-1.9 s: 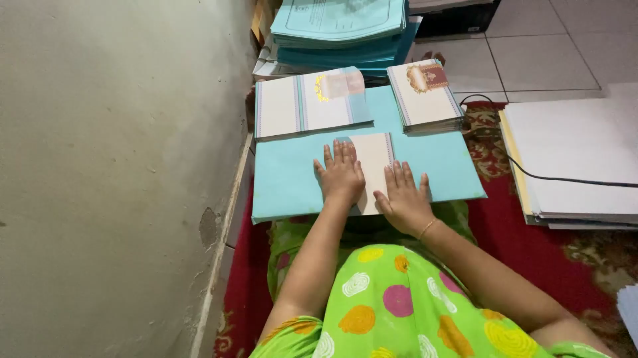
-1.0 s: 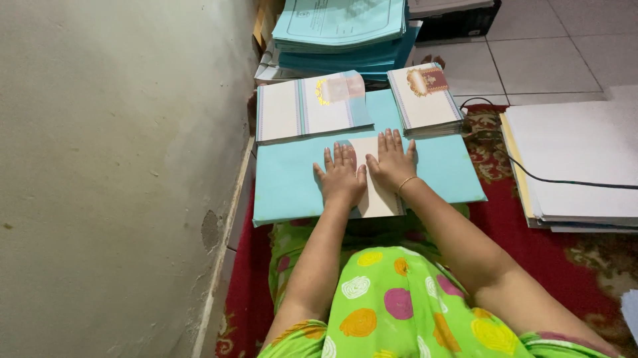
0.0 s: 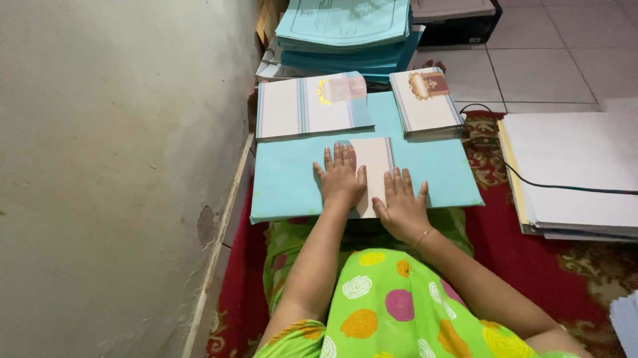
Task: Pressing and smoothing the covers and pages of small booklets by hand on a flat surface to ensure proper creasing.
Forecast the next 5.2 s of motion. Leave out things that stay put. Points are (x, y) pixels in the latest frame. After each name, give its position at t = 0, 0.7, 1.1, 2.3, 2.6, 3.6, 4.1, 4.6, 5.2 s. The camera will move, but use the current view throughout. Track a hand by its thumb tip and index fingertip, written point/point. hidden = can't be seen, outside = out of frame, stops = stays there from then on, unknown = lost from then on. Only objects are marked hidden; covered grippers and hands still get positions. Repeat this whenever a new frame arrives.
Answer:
left hand: (363, 166)/(347, 148) (364, 166)/(347, 149) (363, 167)/(346, 149) (343, 150)/(344, 153) (358, 188)/(340, 187) (358, 166)/(348, 147) stops
right hand: (373, 198)/(386, 176) (373, 193)/(386, 173) (372, 174)/(385, 154) (368, 217)/(354, 202) (420, 185)/(400, 182) (357, 177)/(358, 157) (353, 195)/(365, 169) (359, 194)/(375, 165) (353, 195)/(364, 167)

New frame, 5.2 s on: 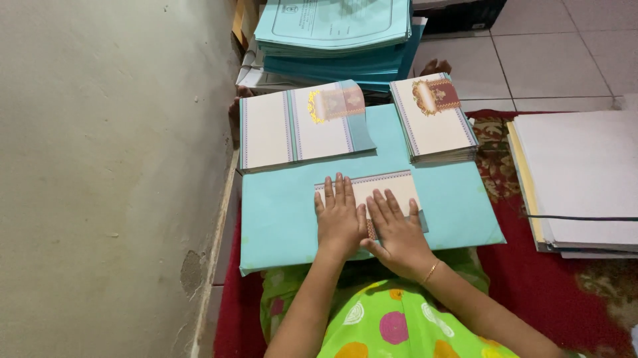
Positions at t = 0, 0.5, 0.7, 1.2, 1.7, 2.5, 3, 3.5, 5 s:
folded cream invitation card: (370, 206) (371, 207) (371, 207) (369, 207) (371, 208) (371, 209) (371, 209) (370, 208) (386, 272)
left hand: (364, 204)/(348, 180) (364, 204)/(349, 180) (365, 205)/(349, 180) (355, 200)/(336, 173) (365, 203)/(344, 175) (366, 204)/(345, 177) (353, 199)/(333, 175) (374, 207)/(355, 180) (328, 255)/(320, 233)
right hand: (357, 242)/(367, 201) (359, 243)/(373, 204) (364, 205)/(372, 176) (377, 198)/(382, 172) (378, 198)/(381, 172) (380, 196)/(382, 172) (382, 195)/(381, 173) (387, 198)/(380, 173) (436, 237)/(440, 211)

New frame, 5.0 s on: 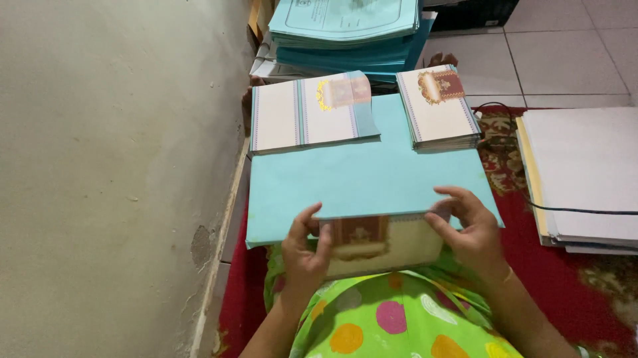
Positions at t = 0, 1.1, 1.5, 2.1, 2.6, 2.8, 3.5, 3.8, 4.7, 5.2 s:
folded cream invitation card: (381, 246) (365, 191) stops
left hand: (326, 227)/(319, 207) (362, 193)/(351, 167) (359, 190)/(351, 166) (364, 188)/(351, 167) (367, 188)/(351, 166) (368, 189)/(351, 167) (371, 189)/(350, 167) (372, 188)/(351, 166) (399, 224)/(386, 190) (385, 199)/(378, 174)
right hand: (430, 215)/(435, 191) (367, 210)/(368, 184) (374, 186)/(376, 163) (357, 218)/(354, 195) (361, 213)/(358, 192) (382, 176)/(385, 154) (359, 184)/(359, 161) (359, 215)/(351, 187) (385, 181)/(390, 157) (386, 180)/(390, 157)

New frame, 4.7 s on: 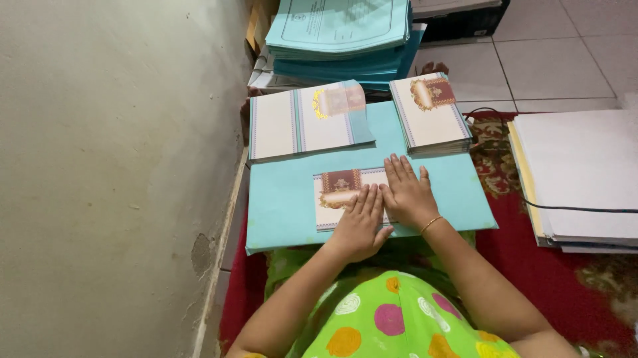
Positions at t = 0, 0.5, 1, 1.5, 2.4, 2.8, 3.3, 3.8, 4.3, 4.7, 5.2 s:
folded cream invitation card: (364, 198) (365, 198) (366, 197) (366, 198) (367, 199) (366, 199) (365, 198) (363, 198) (362, 196) (362, 198) (378, 192)
left hand: (395, 228)/(382, 194) (381, 203)/(374, 179) (358, 185)/(343, 163) (354, 195)/(326, 175) (373, 189)/(351, 169) (372, 197)/(349, 173) (355, 193)/(345, 171) (359, 196)/(346, 173) (357, 195)/(318, 172) (354, 193)/(329, 172) (328, 195)/(312, 177)
right hand: (381, 186)/(385, 163) (381, 184)/(385, 163) (382, 185)/(386, 163) (382, 185)/(385, 163) (382, 185)/(384, 163) (381, 185)/(385, 163) (358, 195)/(361, 173) (361, 192)/(364, 170) (368, 184)/(393, 163) (362, 193)/(374, 161) (395, 169)/(390, 166)

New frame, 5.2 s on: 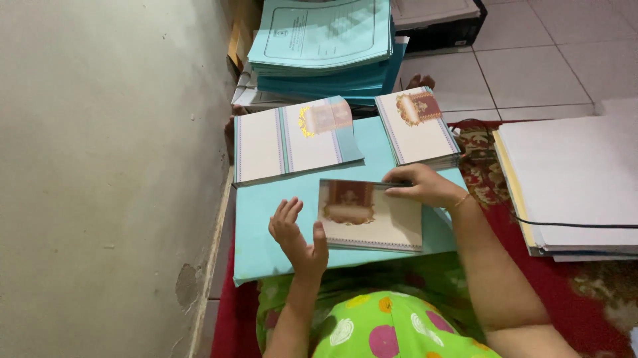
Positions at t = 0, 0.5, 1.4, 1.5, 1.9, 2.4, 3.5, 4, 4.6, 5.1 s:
folded cream invitation card: (370, 215) (417, 118) (419, 124) stops
unfolded cream invitation card: (295, 140) (295, 140) (295, 140) (295, 140) (295, 140) (300, 144) (334, 228) (341, 229) stops
left hand: (318, 222)/(301, 203) (415, 167)/(391, 135) (367, 148)/(354, 130) (325, 152)/(312, 135) (300, 171)/(296, 156) (295, 172)/(300, 165) (362, 223)/(334, 192) (356, 218)/(333, 191) (352, 216)/(330, 190) (352, 214)/(328, 191)
right hand: (386, 191)/(380, 187) (440, 121)/(448, 112) (416, 128)/(419, 114) (369, 143)/(363, 130) (328, 164)/(326, 147) (338, 161)/(336, 156) (351, 207)/(365, 179) (377, 265)/(385, 225) (383, 270)/(387, 227) (365, 247)/(376, 209)

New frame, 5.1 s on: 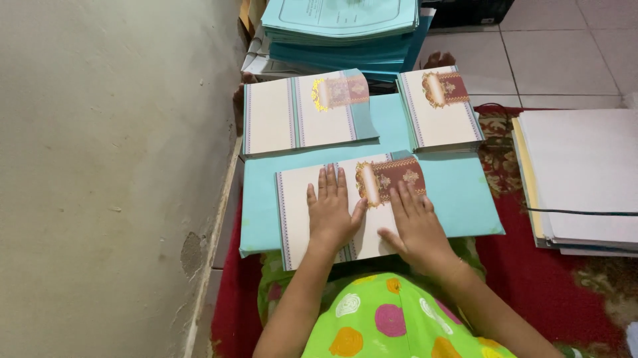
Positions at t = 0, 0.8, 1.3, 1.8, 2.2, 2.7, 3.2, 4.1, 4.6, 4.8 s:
left hand: (365, 197)/(342, 171) (364, 276)/(380, 235) (388, 289)/(390, 231) (387, 233)/(360, 189) (355, 188)/(339, 160) (371, 225)/(368, 186) (364, 196)/(342, 173) stops
right hand: (376, 231)/(390, 193) (369, 187)/(382, 158) (370, 186)/(382, 158) (372, 187)/(382, 159) (373, 186)/(383, 158) (372, 185)/(383, 157) (369, 235)/(381, 194) (369, 196)/(386, 166) (382, 239)/(402, 202) (366, 178)/(385, 152)

